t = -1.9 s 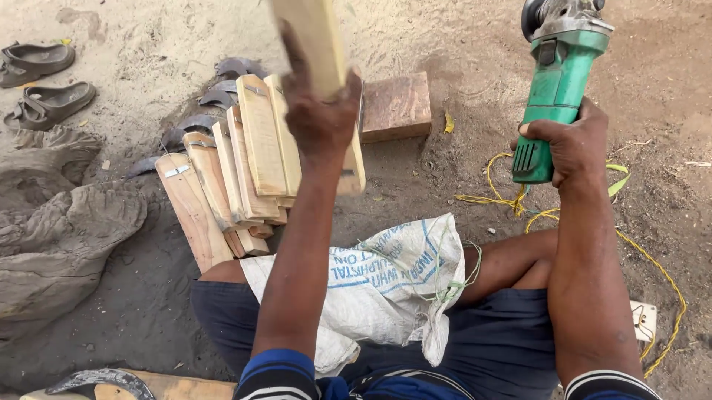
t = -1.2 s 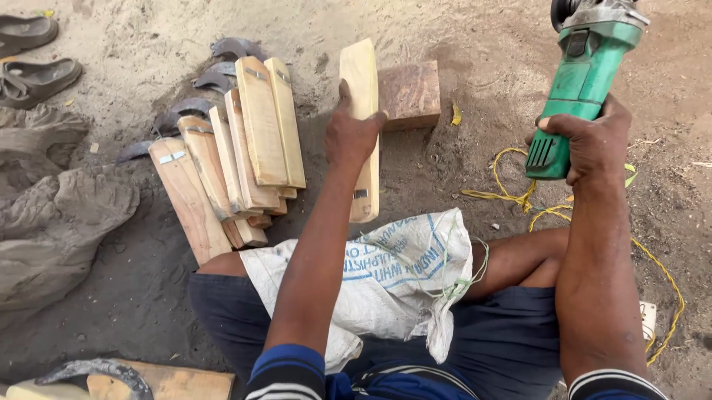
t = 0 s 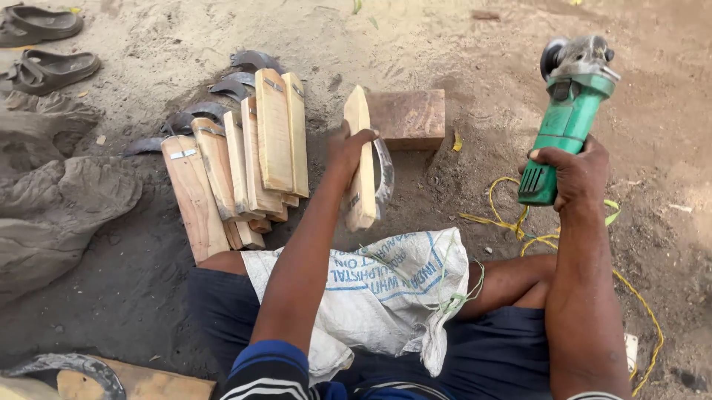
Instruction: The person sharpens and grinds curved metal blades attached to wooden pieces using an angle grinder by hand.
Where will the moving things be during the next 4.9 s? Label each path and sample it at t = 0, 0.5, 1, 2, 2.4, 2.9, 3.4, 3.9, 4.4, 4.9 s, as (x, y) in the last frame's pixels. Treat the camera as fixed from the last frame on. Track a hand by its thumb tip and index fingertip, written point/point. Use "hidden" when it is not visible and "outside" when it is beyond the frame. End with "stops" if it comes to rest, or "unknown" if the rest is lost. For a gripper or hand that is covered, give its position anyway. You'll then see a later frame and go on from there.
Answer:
green angle grinder: (568, 117) hidden hidden hidden (542, 141) (485, 160) (469, 158) (454, 160) (469, 158) (463, 161)
wooden board with curved blade: (360, 158) outside outside outside outside hidden hidden hidden hidden hidden
wooden board with curved blade: hidden hidden hidden (152, 210) (315, 207) (369, 210) (369, 209) (366, 205) stops
left hand: (376, 139)/(353, 126) (139, 316)/(86, 308) unknown
right hand: (542, 156)/(558, 136) (422, 228)/(425, 204) (392, 264)/(393, 241) (431, 219)/(435, 197) (516, 166)/(526, 140) (478, 183)/(492, 157) (466, 186)/(472, 145) (464, 190)/(469, 145) (465, 183)/(475, 149) (468, 182)/(474, 147)

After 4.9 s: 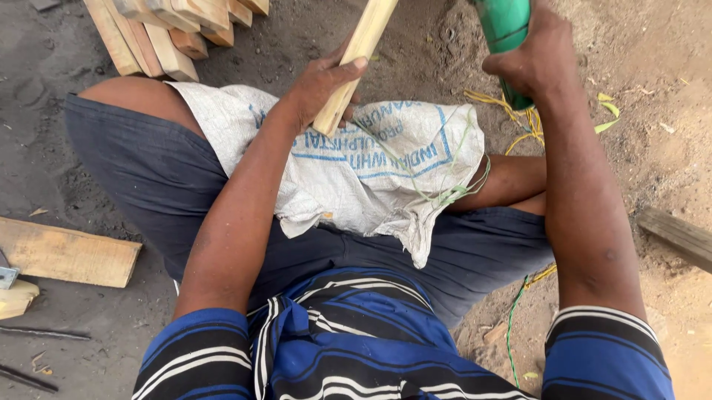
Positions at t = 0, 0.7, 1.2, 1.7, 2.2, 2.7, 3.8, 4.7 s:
green angle grinder: (504, 24) (516, 45) (506, 46) (511, 64) (496, 16) (494, 24) (483, 28) (468, 22)
wooden board with curved blade: (360, 50) (356, 68) (350, 65) (349, 59) (350, 60) (345, 60) (349, 76) (353, 89)
left hand: (365, 62)/(357, 42) (359, 68)/(356, 57) (365, 68)/(359, 57) (363, 72)/(350, 40) (365, 81)/(341, 40) (350, 74)/(345, 53) (363, 88)/(352, 76) (369, 118)/(344, 89)
right hand: (497, 57)/(526, 8) (496, 57)/(520, 22) (497, 61)/(516, 31) (482, 35)/(504, 19) (486, 47)/(515, 2) (477, 65)/(510, 9) (465, 53)/(494, 11) (459, 50)/(490, 6)

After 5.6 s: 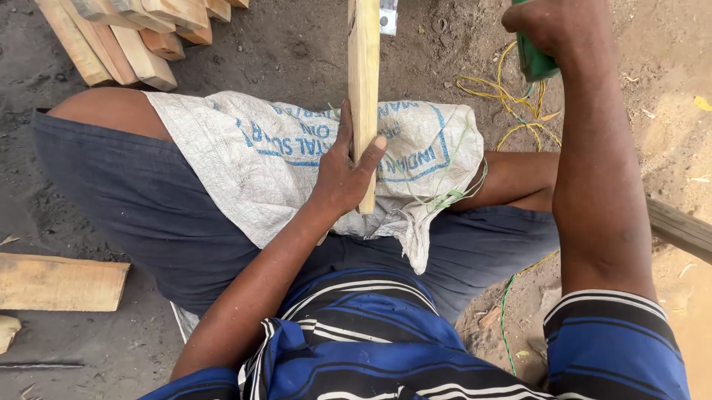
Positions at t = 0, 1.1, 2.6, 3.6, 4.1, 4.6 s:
green angle grinder: (535, 53) (515, 42) (465, 3) outside outside outside
wooden board with curved blade: (365, 94) (359, 95) (343, 65) (350, 41) (350, 38) (347, 46)
left hand: (384, 140)/(343, 102) (373, 144)/(339, 97) (344, 99)/(352, 107) (365, 97)/(321, 34) (365, 101)/(322, 38) (358, 103)/(327, 47)
right hand: (522, 20)/(540, 4) (487, 17)/outside (455, 47)/outside outside (469, 19)/outside (464, 23)/outside

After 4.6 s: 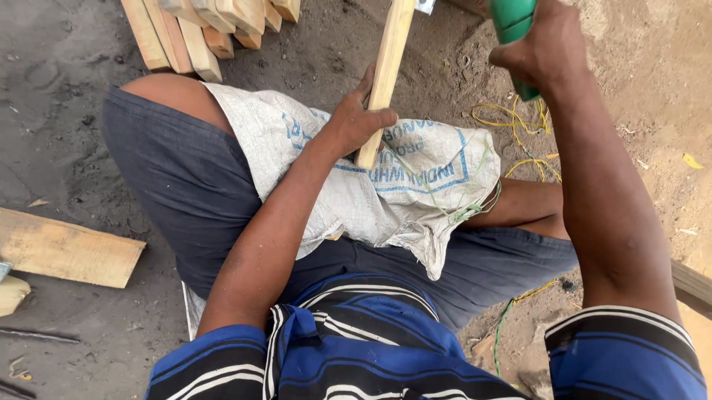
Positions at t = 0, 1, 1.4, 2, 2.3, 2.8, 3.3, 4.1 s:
green angle grinder: (513, 20) outside (522, 13) (509, 13) (516, 64) (522, 66) (539, 64) (503, 34)
wooden board with curved blade: (387, 69) (390, 85) (382, 106) (372, 116) (381, 113) (382, 109) (384, 110) (382, 102)
left hand: (390, 121)/(367, 67) (411, 102)/(396, 78) (397, 117)/(394, 113) (396, 125)/(375, 111) (403, 130)/(370, 110) (405, 126)/(370, 111) (408, 126)/(373, 109) (401, 123)/(371, 107)
right hand: (496, 64)/(525, 9) (504, 51)/(542, 9) (503, 71)/(542, 18) (489, 47)/(527, 13) (500, 42)/(522, 30) (499, 39)/(526, 18) (519, 39)/(542, 17) (489, 69)/(518, 12)

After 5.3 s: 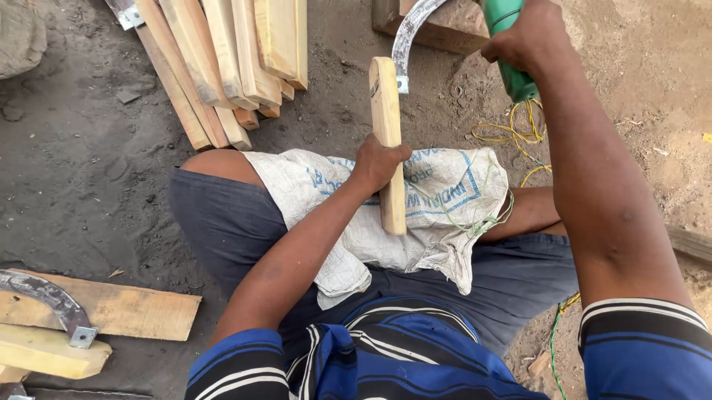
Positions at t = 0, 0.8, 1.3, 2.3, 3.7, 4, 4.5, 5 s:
green angle grinder: (503, 18) (482, 36) (485, 36) (525, 66) (481, 100) (479, 102) (489, 91) (481, 106)
wooden board with curved blade: (388, 144) (392, 156) (407, 164) (412, 164) (402, 155) (404, 163) (407, 170) (412, 182)
left hand: (408, 150)/(383, 144) (409, 142)/(390, 130) (426, 157)/(398, 139) (434, 135)/(406, 130) (420, 123)/(411, 134) (423, 129)/(417, 142) (420, 135)/(419, 157) (423, 142)/(421, 159)
right hand: (485, 58)/(518, 13) (483, 83)/(511, 46) (481, 85)/(501, 45) (508, 103)/(540, 71) (487, 143)/(500, 94) (484, 144)/(500, 97) (483, 133)/(504, 93) (482, 147)/(503, 101)

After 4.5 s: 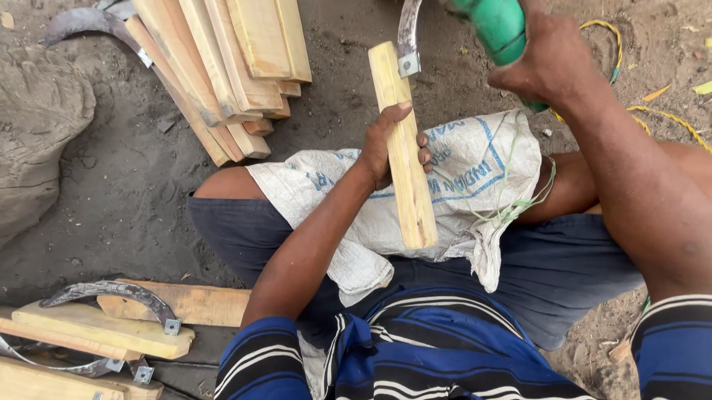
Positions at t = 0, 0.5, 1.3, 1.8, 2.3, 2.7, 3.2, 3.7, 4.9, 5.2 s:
green angle grinder: (497, 24) (493, 46) (524, 30) (520, 13) (504, 19) (502, 19) (473, 32) (470, 40) outside outside
wooden board with curved blade: (403, 144) (410, 157) (416, 175) (418, 165) (408, 163) (404, 147) (386, 138) (378, 139) (412, 134) (415, 130)
left hand: (405, 106)/(420, 126) (408, 114)/(423, 128) (418, 138)/(429, 151) (417, 127)/(429, 137) (411, 129)/(421, 136) (414, 128)/(409, 120) (392, 118)/(400, 115) (380, 115)/(401, 115) (424, 118)/(394, 114) (428, 117)/(398, 113)
right hand: (496, 81)/(520, 20) (500, 97)/(523, 30) (515, 54)/(539, 10) (507, 68)/(541, 9) (503, 52)/(527, 4) (508, 65)/outside (484, 88)/(492, 23) (482, 91)/(490, 32) outside (498, 28)/outside

